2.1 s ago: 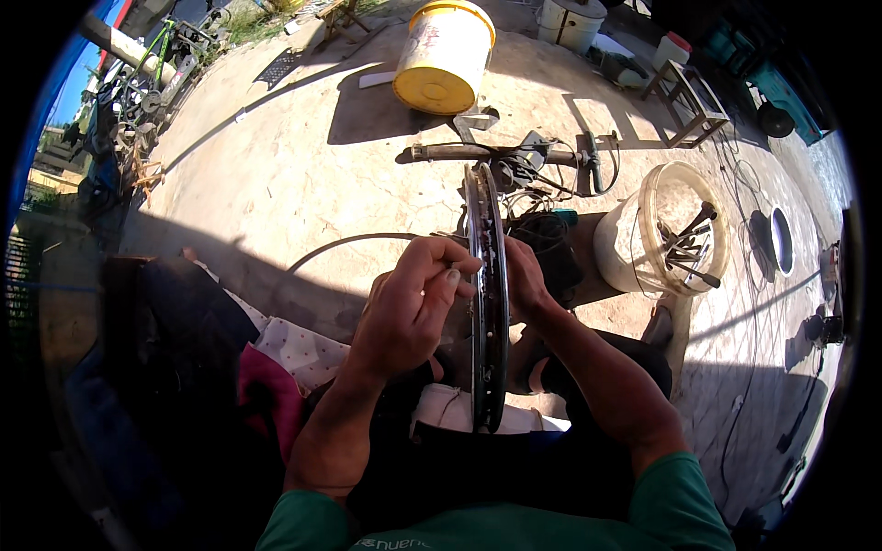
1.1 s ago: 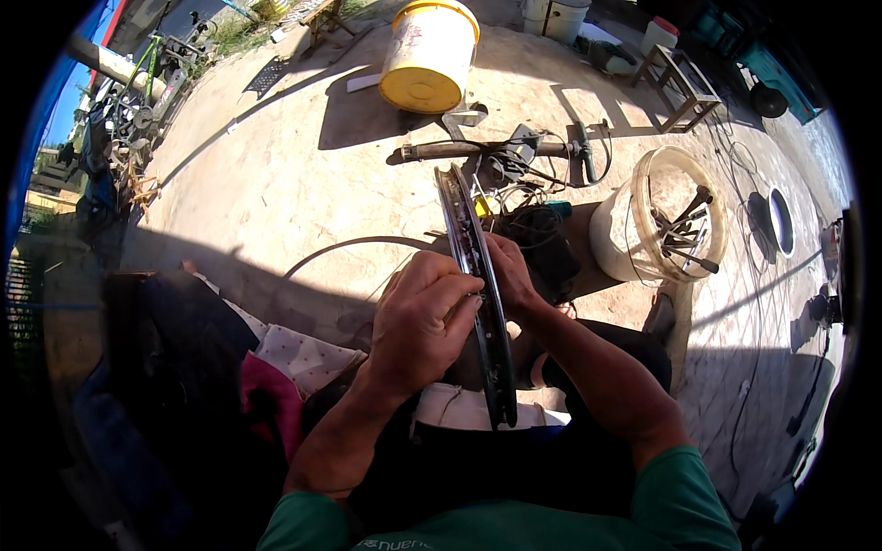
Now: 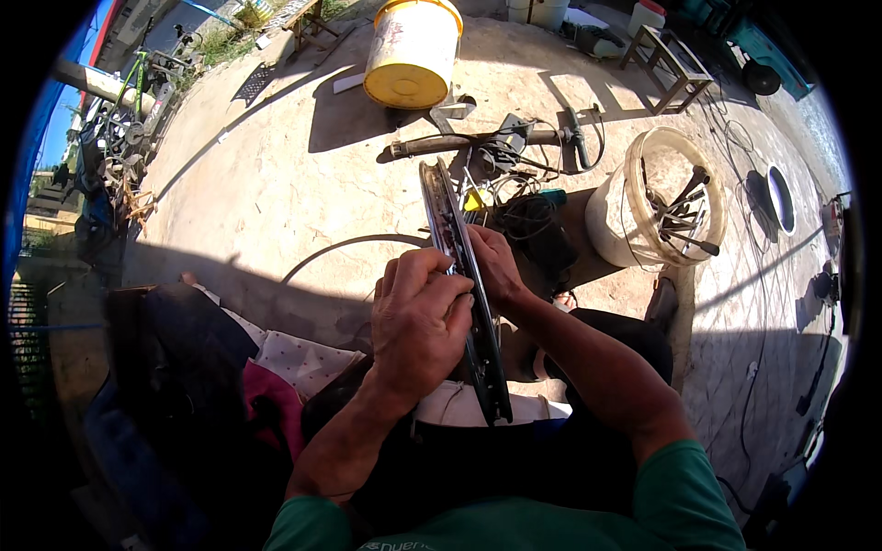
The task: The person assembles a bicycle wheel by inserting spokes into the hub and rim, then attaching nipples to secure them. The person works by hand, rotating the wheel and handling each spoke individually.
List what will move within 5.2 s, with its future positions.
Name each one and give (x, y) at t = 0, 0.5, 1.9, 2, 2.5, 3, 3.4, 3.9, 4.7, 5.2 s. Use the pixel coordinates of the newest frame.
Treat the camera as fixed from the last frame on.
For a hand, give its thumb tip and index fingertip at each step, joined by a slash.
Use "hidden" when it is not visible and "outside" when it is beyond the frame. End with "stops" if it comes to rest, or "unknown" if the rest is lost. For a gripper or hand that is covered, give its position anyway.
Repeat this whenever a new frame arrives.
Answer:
metal bicycle wheel with hub and spokes: (470, 292) (469, 291) (470, 290) (471, 291) (468, 291) (464, 291) (457, 293) (455, 296) (444, 293) (439, 292)
left hand: (464, 300)/(464, 282) (468, 301)/(460, 289) (465, 301)/(463, 292) (461, 296)/(460, 284) (460, 298)/(461, 288) (455, 271)/(433, 231) (433, 274)/(424, 239) (416, 261)/(412, 238) (406, 255)/(402, 234) (397, 253)/(394, 233)
right hand: (458, 222)/(448, 254) (457, 223)/(446, 255) (458, 223)/(447, 253) (458, 221)/(447, 251) (462, 222)/(448, 251) (460, 221)/(442, 248) (449, 233)/(447, 257) (467, 268)/(473, 269) (472, 302)/(472, 294) (473, 310)/(466, 293)

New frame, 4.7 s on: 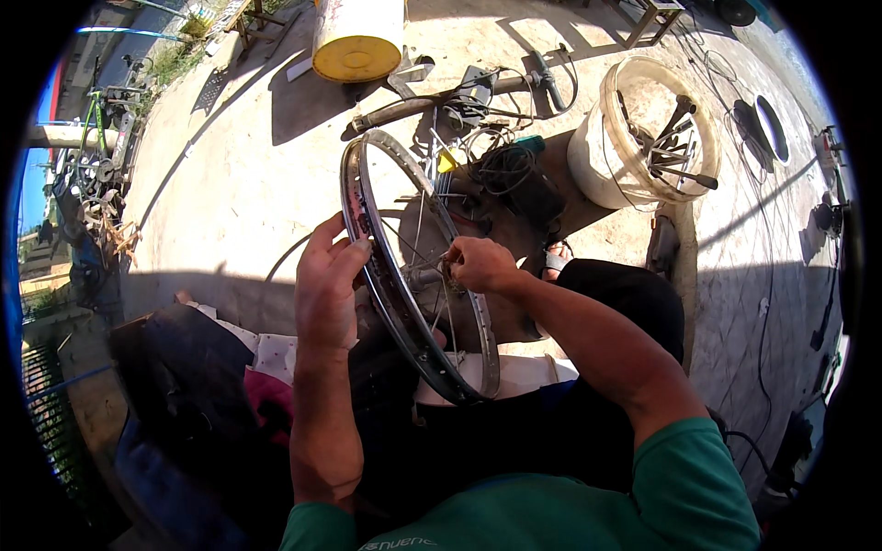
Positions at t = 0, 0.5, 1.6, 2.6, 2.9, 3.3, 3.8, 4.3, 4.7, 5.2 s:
metal bicycle wheel with hub and spokes: (420, 267) (415, 266) (417, 268) (416, 263) (414, 262) (413, 262) (406, 251) stops
left hand: (362, 237)/(359, 214) (353, 236)/(351, 214) (368, 236)/(364, 213) (374, 231)/(372, 209) (369, 229)/(368, 208) (370, 227)/(370, 207) stops
right hand: (456, 269)/(455, 261) (459, 277)/(450, 261) (465, 272)/(470, 259) (456, 248)/(461, 256) (456, 249)/(461, 255) (459, 248)/(463, 256) (468, 244)/(472, 254) (464, 242)/(460, 228) (468, 237)/(466, 228) (464, 243)/(460, 238)

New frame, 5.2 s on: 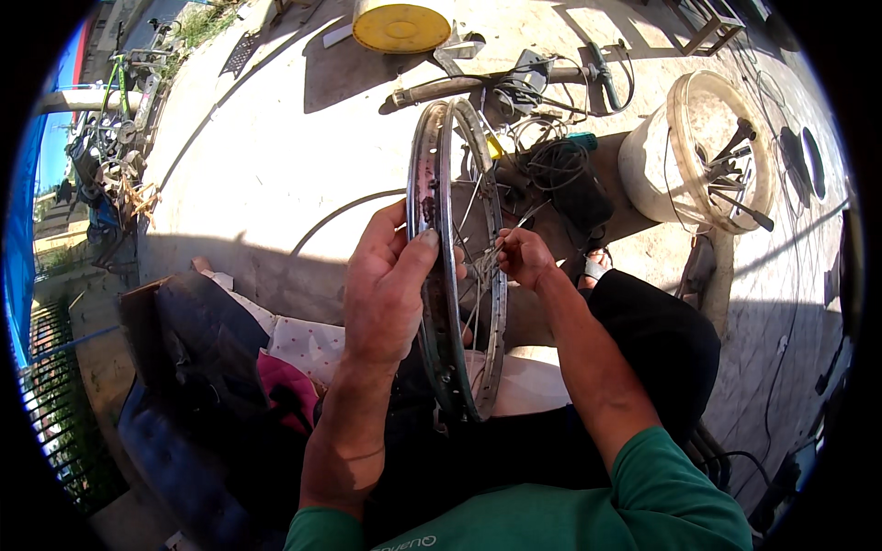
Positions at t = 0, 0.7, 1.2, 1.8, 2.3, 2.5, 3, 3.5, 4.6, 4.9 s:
metal bicycle wheel with hub and spokes: (458, 259) (455, 257) (457, 254) (463, 250) (461, 245) (463, 243) (464, 241) (456, 253) (454, 291) (448, 291)
left hand: (424, 230)/(427, 205) (426, 229)/(430, 205) (427, 226)/(432, 203) (414, 226)/(423, 207) (408, 224)/(419, 212) (409, 224)/(423, 213) (412, 223)/(428, 216) (418, 226)/(430, 215) (544, 293)/(531, 265) (540, 295)/(521, 270)
right hand: (506, 240)/(501, 234) (510, 228)/(508, 232) (522, 229)/(515, 223) (521, 227)/(513, 224) (508, 222)/(502, 223) (509, 224)/(505, 224) (518, 222)/(516, 220) (515, 221)/(507, 229) (520, 235)/(519, 240) (509, 245)/(512, 259)

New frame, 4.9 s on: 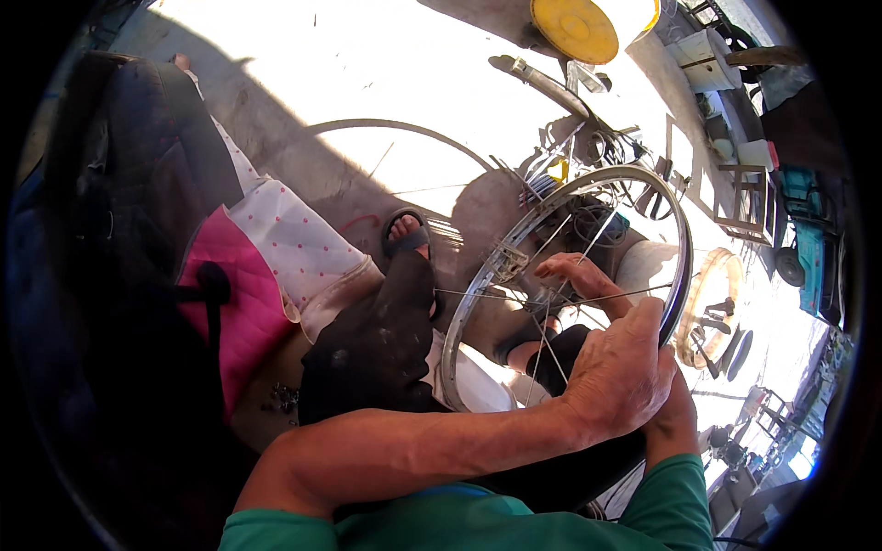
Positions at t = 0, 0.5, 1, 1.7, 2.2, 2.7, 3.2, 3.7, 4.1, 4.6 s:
metal bicycle wheel with hub and spokes: (562, 292) (568, 294) (564, 293) (561, 293) (575, 295) (608, 294) (604, 291) (594, 290) stops
left hand: (664, 349)/(655, 323) (668, 355)/(660, 322) (669, 354)/(661, 314) (670, 347)/(655, 316) (667, 309)/(650, 285) (643, 238)/(642, 259) (643, 234)/(640, 243) (643, 240)/(639, 245) (635, 227)/(628, 235) (639, 224)/(629, 238)
right hand: (552, 265)/(539, 274) (549, 268)/(540, 284) (557, 257)/(552, 279) (576, 250)/(572, 233) (644, 260)/(631, 245) (612, 245)/(602, 239) (596, 258)/(595, 245) (593, 265)/(590, 255) (594, 265)/(590, 250) (590, 264)/(586, 257)

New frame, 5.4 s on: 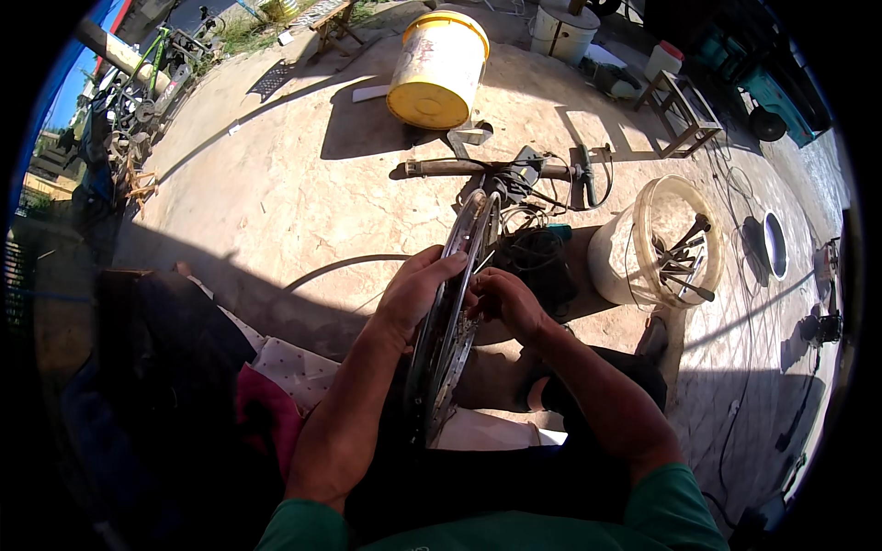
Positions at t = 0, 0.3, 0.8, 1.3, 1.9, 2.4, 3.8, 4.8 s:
metal bicycle wheel with hub and spokes: (451, 320) (449, 320) (451, 320) (454, 310) (464, 288) (457, 296) (454, 295) (436, 289)
left hand: (458, 254)/(469, 265) (456, 258)/(467, 268) (458, 260)/(469, 269) (455, 281)/(468, 284) (450, 269)/(476, 286) (448, 268)/(461, 279) (430, 262)/(433, 285) (379, 252)/(385, 264)
right hand: (484, 278)/(474, 288) (477, 283)/(469, 292) (483, 281)/(474, 295) (490, 252)/(468, 280) (499, 237)/(484, 266) (482, 248)/(467, 270) (481, 242)/(464, 256) (451, 246)/(442, 259)

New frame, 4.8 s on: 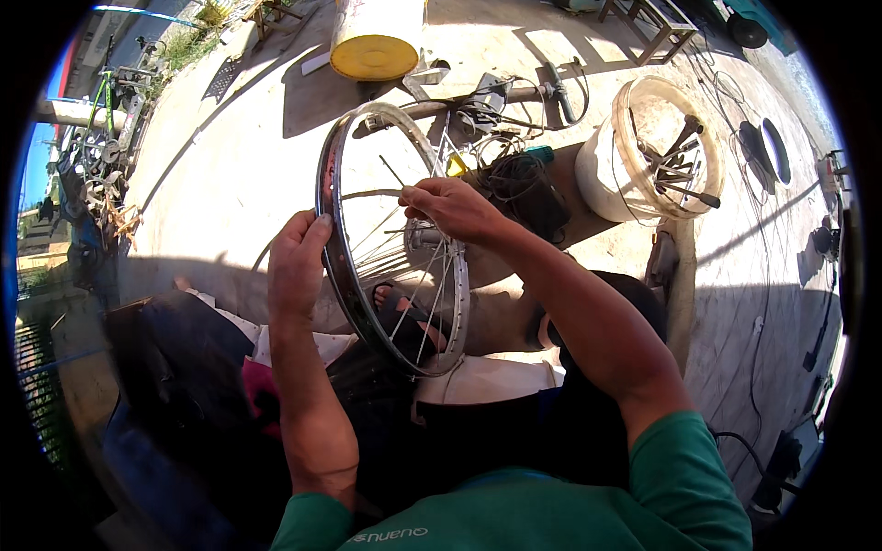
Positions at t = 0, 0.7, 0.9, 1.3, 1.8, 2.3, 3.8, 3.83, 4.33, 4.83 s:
metal bicycle wheel with hub and spokes: (394, 240) (390, 235) (390, 236) (392, 235) (401, 238) (394, 243) (408, 242) stops
left hand: (323, 216)/(335, 226) (308, 215)/(321, 218) (310, 215)/(322, 219) (314, 214)/(326, 218) (356, 216)/(370, 227) (355, 206)/(382, 210) (365, 204)/(400, 225) (363, 204)/(398, 225) (359, 202)/(393, 225) (356, 202)/(390, 225)
right hand: (406, 190)/(404, 207) (386, 189)/(390, 205) (386, 189)/(389, 205) (388, 186)/(390, 203) (401, 186)/(403, 206) (412, 187)/(412, 208) (423, 199)/(425, 210) (422, 201)/(424, 210) (418, 206)/(420, 209) (417, 208)/(420, 207)

